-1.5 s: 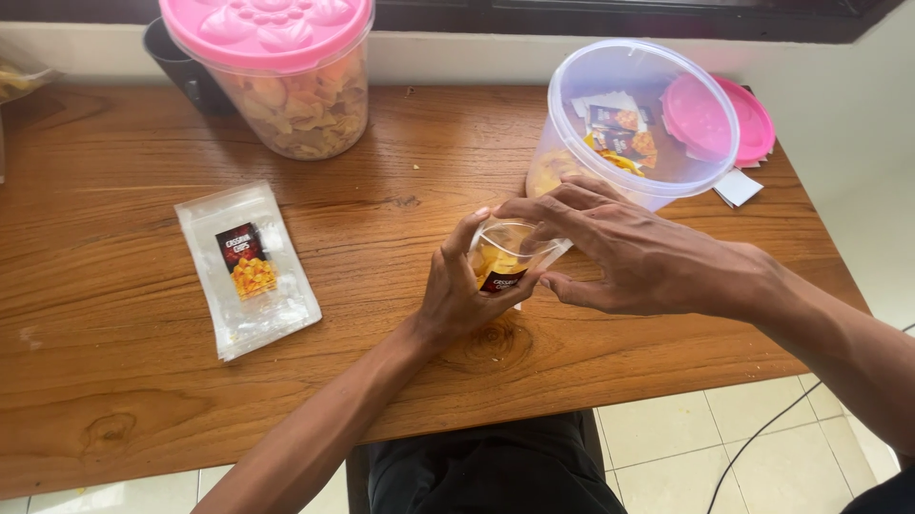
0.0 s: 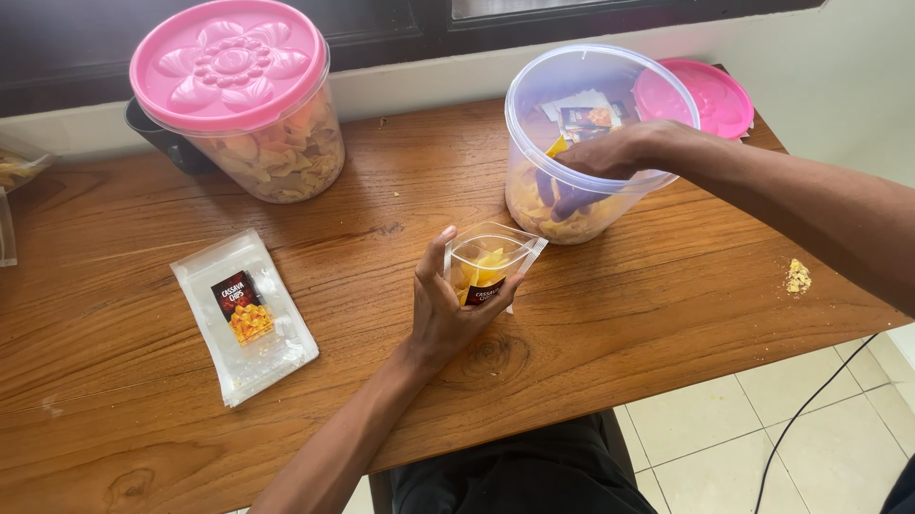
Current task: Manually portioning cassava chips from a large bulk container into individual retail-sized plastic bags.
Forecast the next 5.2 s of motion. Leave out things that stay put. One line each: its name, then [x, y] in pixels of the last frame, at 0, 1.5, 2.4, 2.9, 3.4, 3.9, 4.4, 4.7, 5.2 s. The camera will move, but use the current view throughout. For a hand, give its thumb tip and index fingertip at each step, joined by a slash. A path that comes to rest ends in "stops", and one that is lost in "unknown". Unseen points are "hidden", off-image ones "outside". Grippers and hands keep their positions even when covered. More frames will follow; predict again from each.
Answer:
clear cassava chips pouch: [486, 274] [484, 272] [479, 274] [467, 274] [440, 251] [453, 248] [472, 264] [462, 253] [473, 274]
handful of yellow cassava chips: hidden [494, 237] [478, 256] [464, 261] hidden hidden hidden hidden hidden
left hand: [517, 276]/[451, 233] [520, 286]/[453, 234] [518, 276]/[447, 231] [508, 274]/[447, 225] [478, 246]/[412, 207] [479, 252]/[417, 210] [503, 272]/[447, 226] [489, 259]/[430, 213] [462, 234]/[465, 224]
right hand: [558, 192]/[549, 180] [510, 232]/[484, 220] [490, 244]/[480, 240] [491, 259]/[466, 253] [453, 343]/[433, 345] [474, 313]/[463, 309] [489, 212]/[469, 211] [493, 230]/[494, 188] [496, 219]/[491, 222]

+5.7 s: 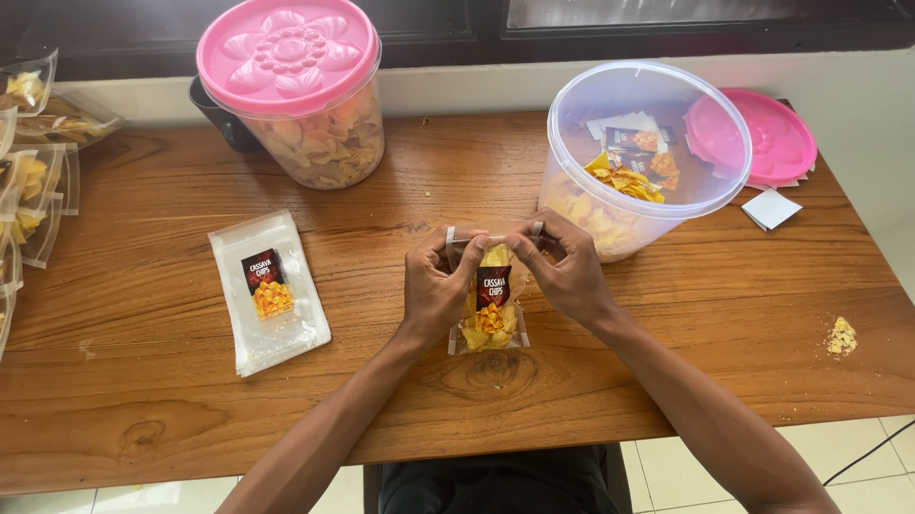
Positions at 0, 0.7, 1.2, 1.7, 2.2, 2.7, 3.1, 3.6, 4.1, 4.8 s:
clear cassava chips pouch: [490, 290] [491, 287] [500, 292] [494, 290] [494, 271] [465, 269] [358, 267] [116, 321] [3, 365] [1, 388]
left hand: [482, 242]/[485, 234] [486, 235]/[491, 229] [480, 235]/[494, 241] [467, 221]/[488, 256] [497, 250]/[492, 228] [401, 293]/[369, 238] [159, 330]/[153, 288] [302, 343]/[272, 323] [286, 345]/[271, 362] [320, 344]/[300, 321]
right hand: [509, 239]/[509, 243] [512, 240]/[505, 246] [512, 240]/[507, 240] [515, 236]/[504, 248] [531, 224]/[516, 217] [480, 259]/[472, 248] [358, 267]/[355, 250] [61, 347]/[69, 326] outside [280, 257]/[266, 236]

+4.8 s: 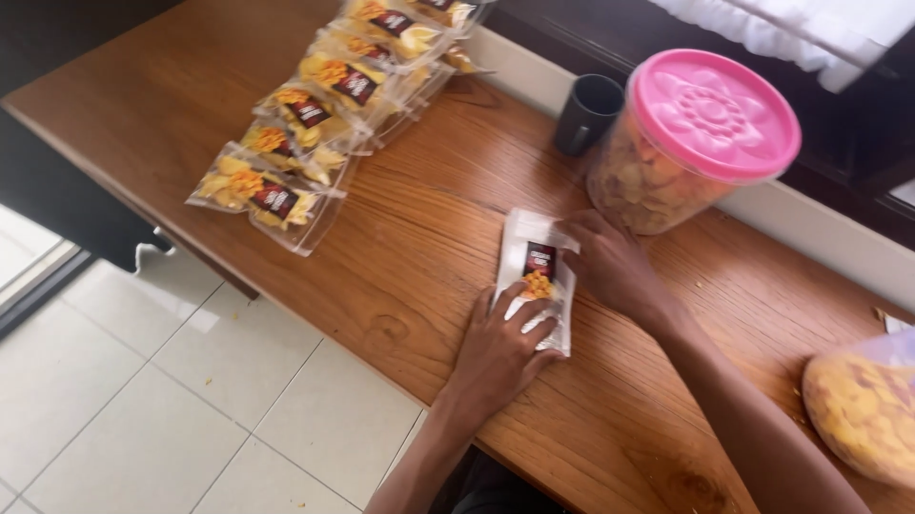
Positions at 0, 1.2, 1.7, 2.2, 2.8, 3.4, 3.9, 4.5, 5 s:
clear cassava chips pouch: [538, 274] [792, 338] [764, 346] [749, 331] [772, 333] [787, 356] [820, 366] [806, 404] [798, 389]
left hand: [564, 356]/[556, 323] [861, 391]/[827, 389] [826, 403]/[793, 404] [795, 400]/[775, 403] [790, 395]/[770, 398] [805, 416]/[796, 413] [777, 436]/[774, 428] [761, 342]/[800, 334] [734, 318]/[782, 301]
right hand: [562, 257]/[559, 232] [823, 403]/[828, 394] [815, 417]/[815, 387] [805, 408]/[810, 379] [796, 401]/[790, 412] [844, 403]/[836, 385] [826, 405]/[842, 384] [836, 438]/[854, 397] [828, 429]/[855, 377]

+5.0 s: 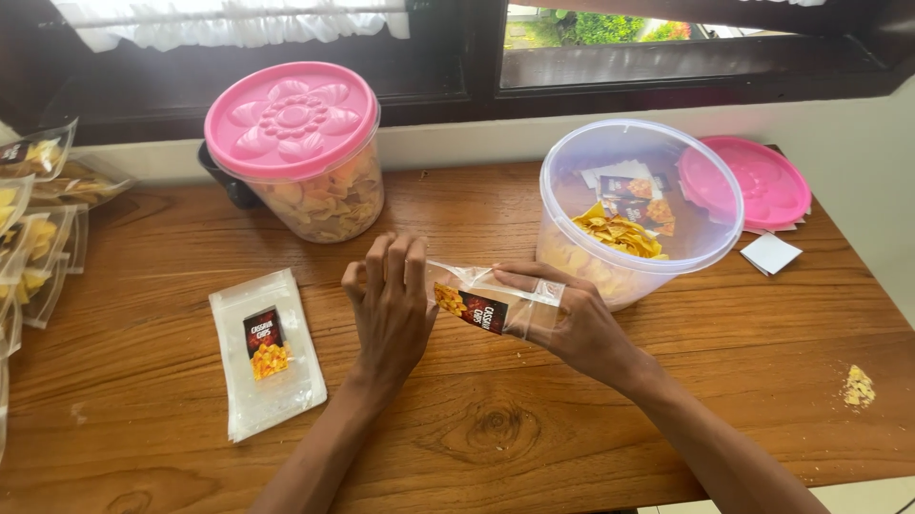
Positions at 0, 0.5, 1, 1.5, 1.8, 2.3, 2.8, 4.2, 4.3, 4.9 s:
clear cassava chips pouch: [488, 301] [478, 303] [486, 322] [493, 328] [498, 332] [498, 332] [491, 314] [468, 300] [466, 301] [447, 290]
handful of yellow cassava chips: hidden hidden hidden hidden hidden hidden [595, 211] [489, 270] [486, 269] hidden
left hand: [425, 272]/[422, 244] [490, 312]/[465, 264] [500, 333]/[479, 280] [503, 335]/[488, 286] [510, 342]/[494, 290] [513, 341]/[494, 290] [506, 332]/[472, 266] [504, 323]/[448, 259] [505, 322]/[445, 255] [491, 309]/[432, 272]
right hand: [502, 326]/[495, 272] [543, 302]/[544, 305] [587, 250]/[581, 218] [595, 268]/[578, 233] [587, 266]/[571, 252] [588, 270]/[560, 254] [603, 217]/[593, 201] [496, 282]/[480, 251] [483, 277]/[480, 240] [469, 256]/[450, 255]

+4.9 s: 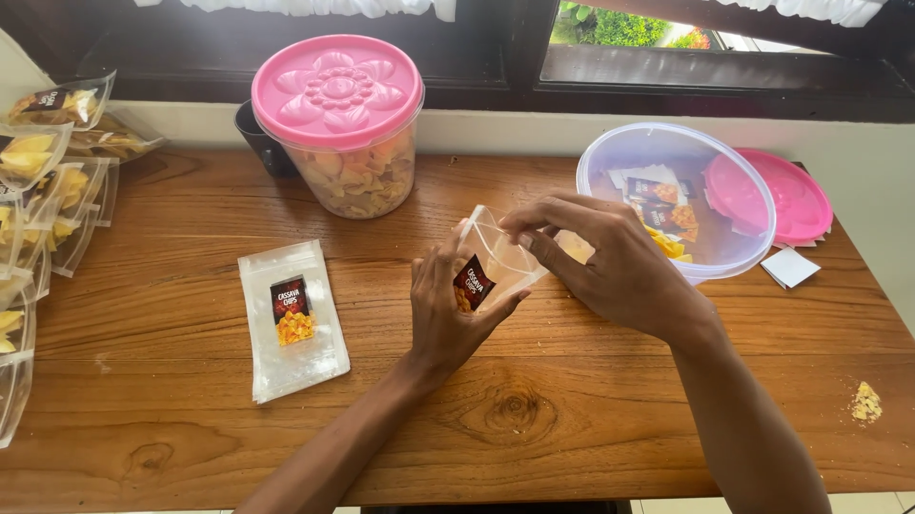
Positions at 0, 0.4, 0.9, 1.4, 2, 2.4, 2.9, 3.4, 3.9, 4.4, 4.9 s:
clear cassava chips pouch: [485, 271] [492, 277] [518, 295] [529, 305] [526, 302] [515, 288] [516, 288] [509, 283] [506, 279] [504, 296] [500, 298]
handful of yellow cassava chips: hidden hidden hidden hidden [648, 222] [641, 188] [558, 240] [544, 242] [520, 268] hidden hidden
left hand: [527, 294]/[472, 252] [523, 299]/[471, 240] [539, 313]/[504, 256] [545, 321]/[517, 265] [545, 319]/[518, 255] [537, 304]/[501, 242] [543, 316]/[500, 241] [539, 308]/[491, 238] [537, 301]/[486, 235] [541, 311]/[497, 256] [536, 310]/[491, 246]
right hand: [526, 236]/[505, 233] [583, 222]/[560, 183] [650, 273]/[633, 219] [653, 262]/[647, 240] [654, 223]/[641, 213] [648, 188]/[640, 165] [559, 243]/[548, 213] [542, 247]/[542, 216] [554, 242]/[544, 227] [528, 316]/[496, 280] [530, 327]/[506, 281]

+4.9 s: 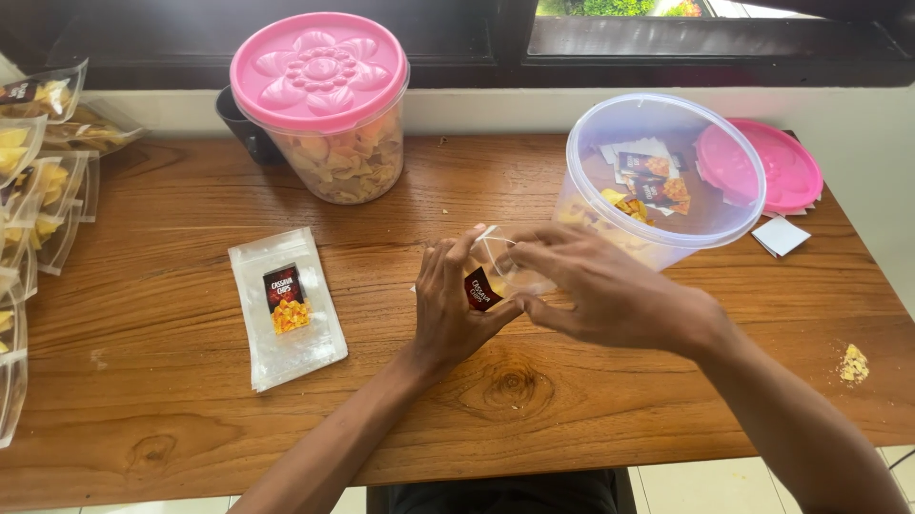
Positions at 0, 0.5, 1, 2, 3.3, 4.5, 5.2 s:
clear cassava chips pouch: [492, 278] [506, 283] [511, 284] [512, 287] [510, 287] [503, 281] [497, 280]
handful of yellow cassava chips: hidden hidden hidden hidden [639, 204] [542, 230] [518, 239]
left hand: [528, 289]/[480, 227] [537, 297]/[494, 232] [536, 300]/[501, 239] [535, 303]/[505, 238] [536, 303]/[503, 238] [541, 302]/[488, 235] [533, 290]/[484, 221]
right hand: [523, 306]/[497, 262] [614, 223]/[597, 206] [613, 228]/[602, 209] [584, 267]/[601, 228] [626, 211]/[601, 192] [546, 236]/[541, 191] [521, 247]/[531, 213]

